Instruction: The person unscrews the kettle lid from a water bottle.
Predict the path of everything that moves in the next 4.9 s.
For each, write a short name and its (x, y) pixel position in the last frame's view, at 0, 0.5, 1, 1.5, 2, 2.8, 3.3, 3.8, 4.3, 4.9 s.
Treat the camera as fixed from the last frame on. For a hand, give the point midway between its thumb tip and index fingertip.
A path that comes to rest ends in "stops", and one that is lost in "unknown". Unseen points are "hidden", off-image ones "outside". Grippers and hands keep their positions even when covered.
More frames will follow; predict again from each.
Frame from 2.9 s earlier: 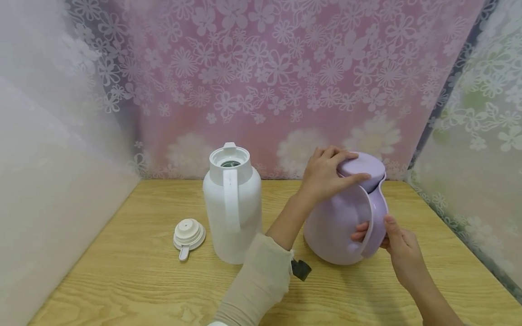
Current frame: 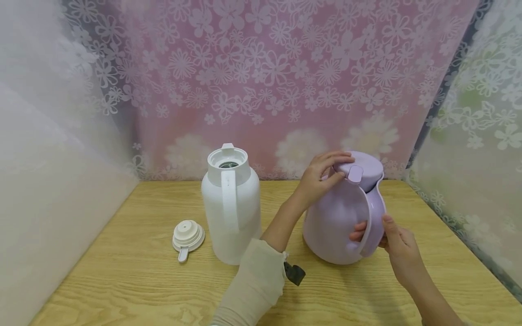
purple kettle lid: (359, 168) (359, 167) (359, 167) (357, 166) (358, 167) (358, 166) (361, 155) (358, 144) (339, 144) (319, 160)
left hand: (355, 166) (365, 173) (360, 163) (362, 166) (362, 164) (363, 161) (365, 148) (362, 137) (344, 138) (323, 153)

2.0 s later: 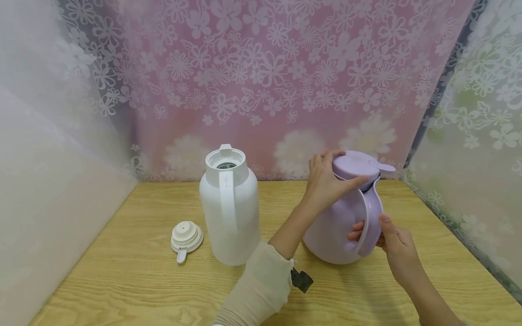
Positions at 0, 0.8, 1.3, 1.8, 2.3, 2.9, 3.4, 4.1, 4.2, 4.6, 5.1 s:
purple kettle lid: (356, 167) (356, 166) (358, 154) (355, 144) (336, 144) (316, 160) (306, 176) (292, 206) (291, 211) (291, 227) (291, 239)
left hand: (360, 163) (360, 161) (362, 148) (359, 137) (341, 138) (320, 153) (307, 172) (296, 202) (296, 205) (295, 223) (299, 235)

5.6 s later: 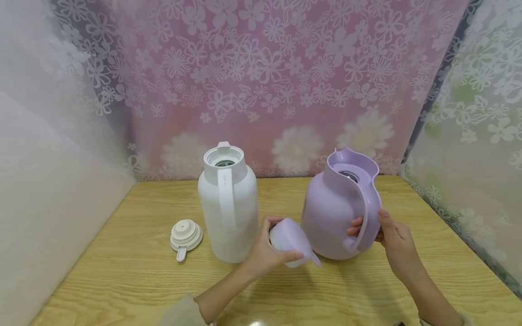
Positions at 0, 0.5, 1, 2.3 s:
purple kettle lid: (291, 242) (290, 243) (295, 245) (301, 261)
left hand: (298, 234) (303, 236) (306, 244) (312, 262)

